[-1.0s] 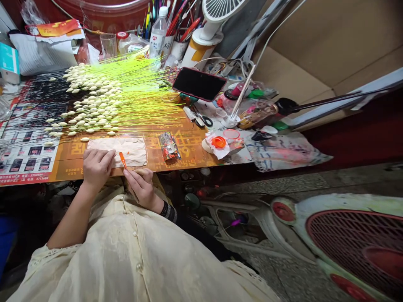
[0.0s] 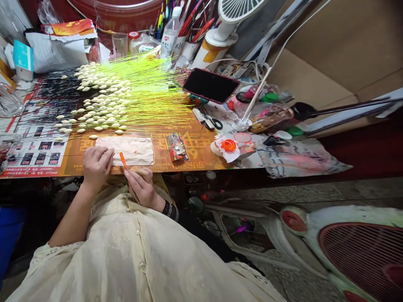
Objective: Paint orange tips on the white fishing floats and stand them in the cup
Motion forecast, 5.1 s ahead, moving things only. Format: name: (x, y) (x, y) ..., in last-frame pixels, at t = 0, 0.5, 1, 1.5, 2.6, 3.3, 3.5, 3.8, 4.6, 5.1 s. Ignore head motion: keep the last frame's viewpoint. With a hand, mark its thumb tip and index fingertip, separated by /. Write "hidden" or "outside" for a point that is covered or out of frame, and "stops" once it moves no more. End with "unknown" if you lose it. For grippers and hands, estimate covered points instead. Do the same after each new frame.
orange-tipped paintbrush: (126, 168) (126, 167) (124, 170) (119, 169) (116, 171) (113, 169) (113, 169) (113, 169) (115, 171) (119, 180)
white fishing float with thin stem: (115, 159) (115, 159) (111, 160) (110, 160) (106, 161) (105, 160) (105, 160) (105, 160) (104, 161) hidden
left hand: (112, 155)/(115, 151) (111, 156)/(114, 150) (107, 157)/(110, 151) (106, 158)/(109, 151) (103, 158)/(104, 150) (103, 160)/(105, 149) (102, 160)/(105, 149) (103, 159)/(105, 150) (102, 159)/(103, 150) (108, 165)/(113, 153)
right hand: (129, 181)/(122, 173) (128, 181)/(123, 171) (126, 185)/(120, 175) (123, 182)/(115, 173) (122, 185)/(113, 177) (118, 182)/(110, 174) (118, 182)/(109, 174) (117, 182)/(109, 174) (120, 185)/(112, 176) (124, 190)/(116, 184)

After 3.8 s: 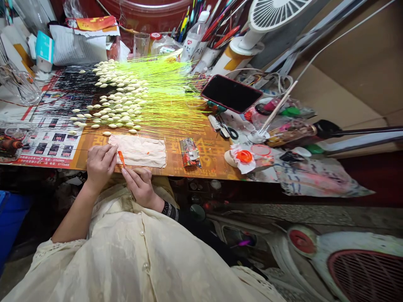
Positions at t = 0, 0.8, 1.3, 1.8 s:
orange-tipped paintbrush: (124, 166) (127, 168) (130, 178) (130, 181)
left hand: (115, 156)/(118, 146) (114, 155)/(117, 146) (122, 162)/(128, 150) (124, 161)/(128, 150)
right hand: (127, 180)/(120, 171) (130, 183)/(124, 173) (133, 188)/(128, 181) (132, 189)/(126, 185)

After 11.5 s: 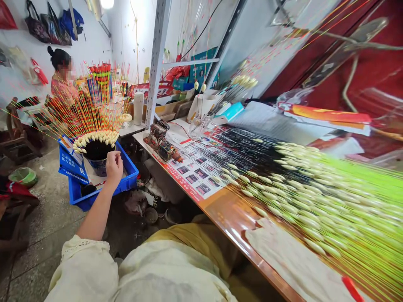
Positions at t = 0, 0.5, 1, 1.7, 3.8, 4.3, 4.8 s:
white fishing float with thin stem: (261, 212) (261, 212) (261, 212) (285, 188) (280, 240) (276, 238) (283, 241)
left hand: (118, 157)/(120, 154) (170, 180)/(178, 176) (249, 206)/(269, 208) (279, 185)/(275, 184) (216, 183)/(226, 186) (213, 182)/(220, 185) (222, 194)/(242, 194)

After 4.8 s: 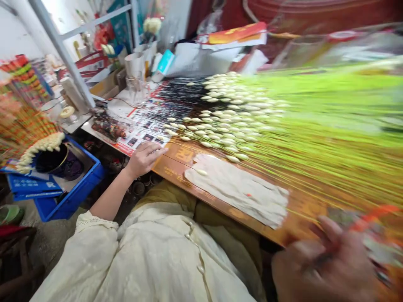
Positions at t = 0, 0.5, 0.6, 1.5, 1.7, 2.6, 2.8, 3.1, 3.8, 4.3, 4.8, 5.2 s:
orange-tipped paintbrush: (346, 237) (381, 234) outside hidden hidden hidden hidden hidden outside outside outside outside
white fishing float with thin stem: (201, 172) (222, 161) (221, 161) (249, 164) hidden hidden hidden hidden (248, 164) stops
left hand: (155, 157)/(167, 151) (301, 207)/(342, 203) (314, 209)/(350, 205) (307, 195)/(356, 195) (307, 195)/(355, 194) (309, 194)/(353, 192) (310, 195)/(353, 192) (312, 195)/(356, 193) (311, 195)/(327, 193) (314, 196)/(329, 194) (313, 196)/(330, 195) (312, 196)/(325, 193)
right hand: (302, 233)/(321, 217) (329, 231)/(400, 224) (335, 232)/outside unknown

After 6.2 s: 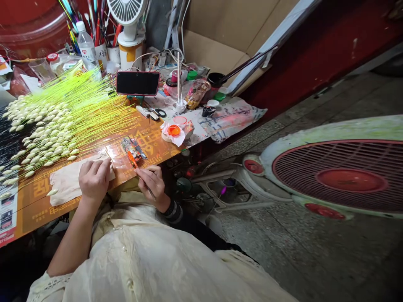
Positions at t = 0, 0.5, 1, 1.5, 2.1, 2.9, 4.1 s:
orange-tipped paintbrush: (139, 169) (137, 170) (138, 169) (137, 171) (128, 176) (131, 176) (120, 179)
left hand: (109, 165)/(111, 159) (110, 164)/(111, 160) (109, 165)/(111, 159) (109, 166)/(112, 159) (109, 166)/(112, 161) (108, 167)/(110, 161) (80, 183)/(82, 178)
right hand: (140, 179)/(137, 170) (138, 179)/(135, 170) (139, 178)/(136, 169) (139, 182)/(136, 173) (131, 185)/(125, 176) (135, 186)/(129, 176) (125, 190)/(117, 180)

